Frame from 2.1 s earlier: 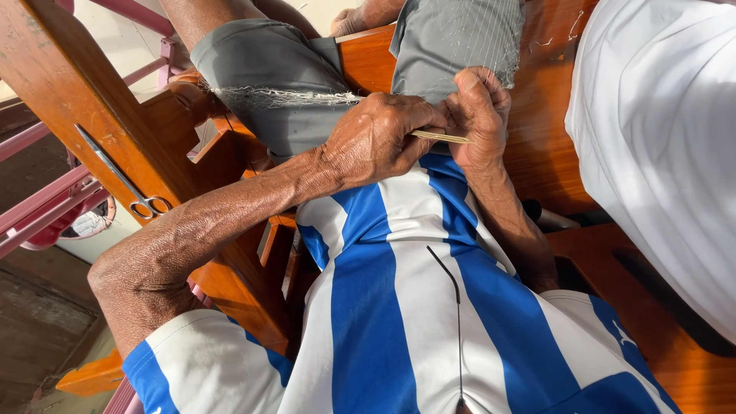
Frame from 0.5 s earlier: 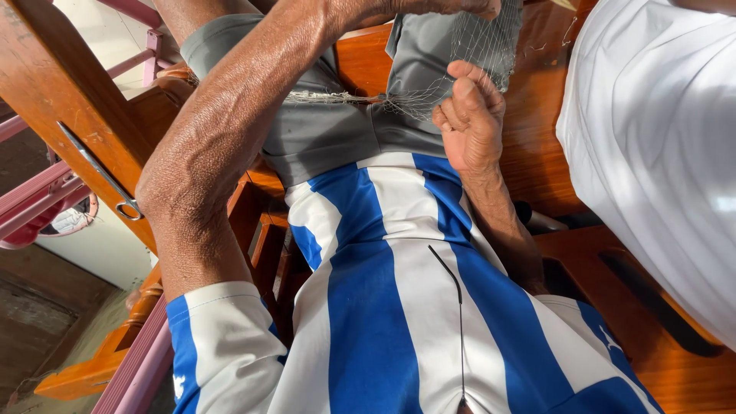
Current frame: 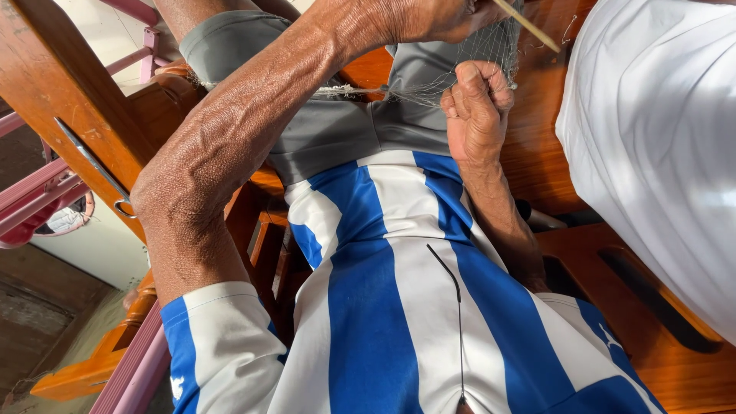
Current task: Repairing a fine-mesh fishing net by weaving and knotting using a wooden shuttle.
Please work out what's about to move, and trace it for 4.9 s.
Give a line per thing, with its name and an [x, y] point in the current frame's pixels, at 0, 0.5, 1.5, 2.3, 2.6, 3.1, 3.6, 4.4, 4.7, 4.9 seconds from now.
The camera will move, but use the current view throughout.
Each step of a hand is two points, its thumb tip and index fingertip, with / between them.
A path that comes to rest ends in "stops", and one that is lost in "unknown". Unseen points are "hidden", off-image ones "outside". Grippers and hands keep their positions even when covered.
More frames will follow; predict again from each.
wooden netting shuttle: hidden hidden [420, 83] [429, 58] [438, 57] [445, 48] [444, 51] [455, 54] [462, 53] [443, 46]
fine-mesh fishing net: [443, 80] [414, 80] [438, 60] [430, 64] [437, 65] [437, 63] [435, 65] [450, 63] [449, 63] [431, 60]
right hand: [466, 71]/[463, 81] [451, 72]/[447, 76] [500, 53]/[455, 83] [511, 59]/[452, 83] [521, 59]/[455, 86] [538, 44]/[458, 80] [543, 31]/[460, 75] [491, 21]/[456, 75] [490, 24]/[445, 79] [500, 31]/[454, 74]

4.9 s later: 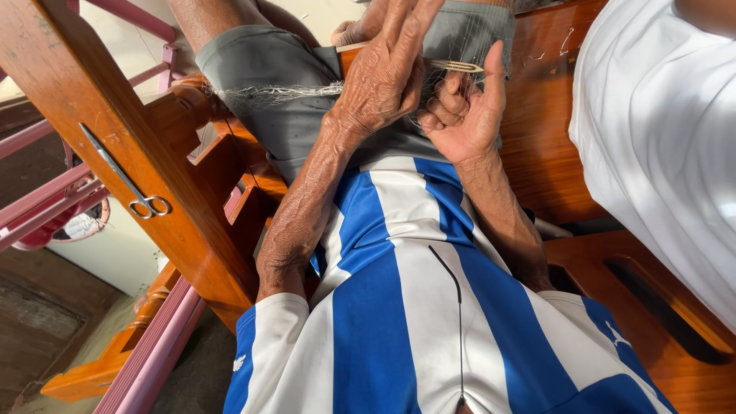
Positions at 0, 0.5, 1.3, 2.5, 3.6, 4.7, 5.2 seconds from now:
wooden netting shuttle: [449, 66] [462, 78] [459, 80] [445, 79] [407, 101] [428, 95] [432, 93]
fine-mesh fishing net: [437, 78] [449, 70] [449, 72] [431, 91] [426, 104] stops
left hand: [410, 58]/outside [432, 70]/[468, 7] [447, 63]/[473, 19] [413, 66]/[453, 19] [376, 102]/[392, 101] [406, 98]/[412, 95] [406, 93]/[419, 90]
right hand: [503, 51]/[459, 92] [511, 51]/[471, 110] [516, 54]/[469, 107] [522, 62]/[463, 105] [529, 76]/[466, 101] [556, 109]/[466, 105] [554, 108]/[466, 108]

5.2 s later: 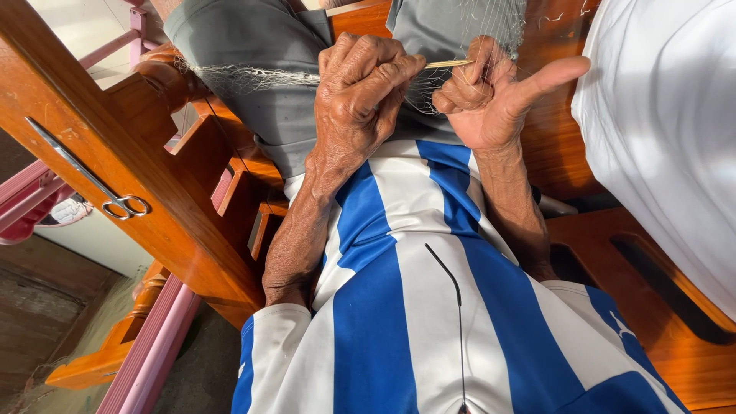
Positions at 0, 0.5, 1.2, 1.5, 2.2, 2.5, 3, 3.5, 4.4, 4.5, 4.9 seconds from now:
wooden netting shuttle: [437, 64] [437, 62] [439, 65] [442, 64] [482, 32] hidden hidden hidden outside outside hidden
fine-mesh fishing net: [432, 78] [434, 75] [433, 77] [433, 77] [469, 36] [329, 72] [284, 75] [429, 76] [460, 59] [456, 61] [431, 73]
left hand: [406, 66]/[422, 62] [406, 64]/[419, 61] [412, 68]/[426, 64] [415, 63]/[427, 63] [460, 62]/[461, 27] [532, 13]/[504, 42] unknown
right hand: [580, 81]/[475, 80] [576, 77]/[474, 79] [576, 77]/[477, 79] [575, 78]/[476, 81] [465, 48]/[458, 63] [472, 51]/[470, 66] [462, 66]/[466, 75] [450, 68]/[450, 70] [458, 57]/[452, 69] [456, 55]/[453, 68] [495, 44]/[469, 14]

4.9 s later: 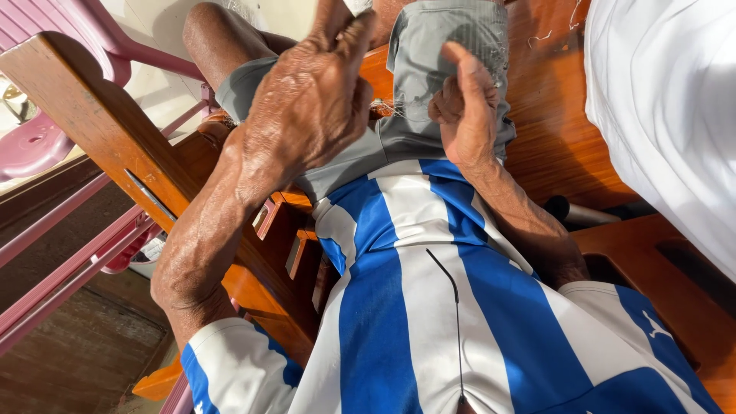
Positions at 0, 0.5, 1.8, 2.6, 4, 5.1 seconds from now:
wooden netting shuttle: hidden hidden [464, 73] [508, 201] [434, 87] [416, 135]
fine-mesh fishing net: [420, 103] [432, 95] [346, 111] [425, 90] [432, 98] [424, 99]
left hand: [359, 64]/[385, 3] [385, 30]/outside [442, 77]/[459, 44] [489, 208]/[503, 198] [419, 94]/[427, 80] [421, 144]/[435, 122]
right hand: [468, 72]/[447, 51] [498, 56]/[480, 22] [476, 64]/[447, 42] [492, 70]/[451, 73] [462, 82]/[463, 88] [452, 100]/[451, 87]

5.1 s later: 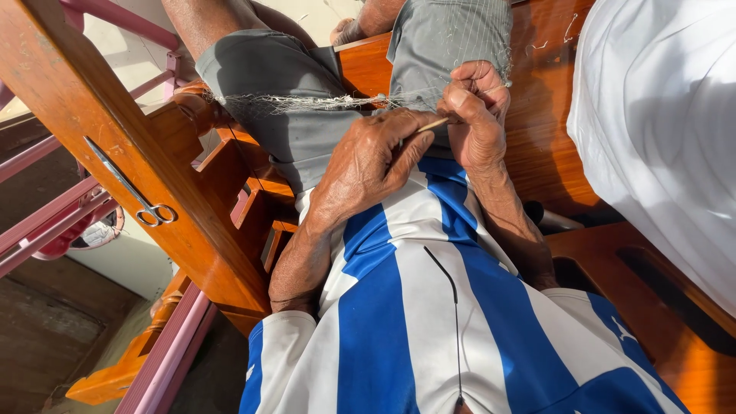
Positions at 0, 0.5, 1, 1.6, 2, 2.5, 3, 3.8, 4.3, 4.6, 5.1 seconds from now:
wooden netting shuttle: [428, 127] [452, 153] [470, 149] [434, 76] [444, 70] [460, 75] [493, 44] [400, 70] [416, 92] [399, 66] [361, 18]
fine-mesh fishing net: [428, 92] [429, 94] [432, 89] [447, 88] [452, 83] [457, 84] [357, 88] [426, 102] [427, 105] [435, 89] [419, 84]
left hand: [433, 136]/[447, 114] [451, 158]/[469, 142] [470, 151]/[483, 131] [429, 86]/[432, 68] [436, 81]/[433, 75] [446, 79]/[455, 68] [479, 65]/[488, 33] [403, 89]/[409, 82] [428, 106]/[423, 101] [436, 85]/[436, 103] [396, 33]/[398, 35]
right hand: [457, 96]/[457, 82] [458, 87]/[452, 87] [457, 83]/[456, 83] [482, 83]/[465, 85] [478, 90]/[466, 83] [507, 63]/[474, 96] [453, 78]/[459, 60] [470, 80]/[461, 86] [444, 94]/[442, 83] [448, 83]/[443, 92] [484, 62]/[456, 35]

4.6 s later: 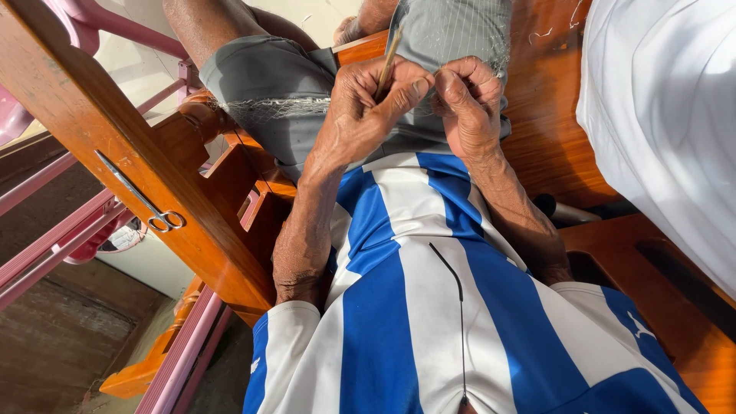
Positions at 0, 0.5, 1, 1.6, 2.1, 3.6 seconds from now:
wooden netting shuttle: [388, 63] [349, 17] [359, 22] [356, 33] [352, 44] [515, 36]
fine-mesh fishing net: [435, 83] [419, 78] [416, 77] [387, 77] [319, 79] [290, 79]
metal scissors: [143, 197] [143, 197] [143, 197] [143, 197] [143, 197] [452, 70]
left hand: [426, 81]/[428, 99] [385, 30]/[389, 32] [400, 34]/[402, 49] [330, 70]/[353, 17] [407, 118]/[399, 63] [443, 88]/[435, 102]
right hand: [445, 77]/[441, 86] [481, 53]/[454, 26] [474, 68]/[446, 43] [458, 101]/[457, 70] [401, 122]/[411, 71] [472, 40]/[462, 28]

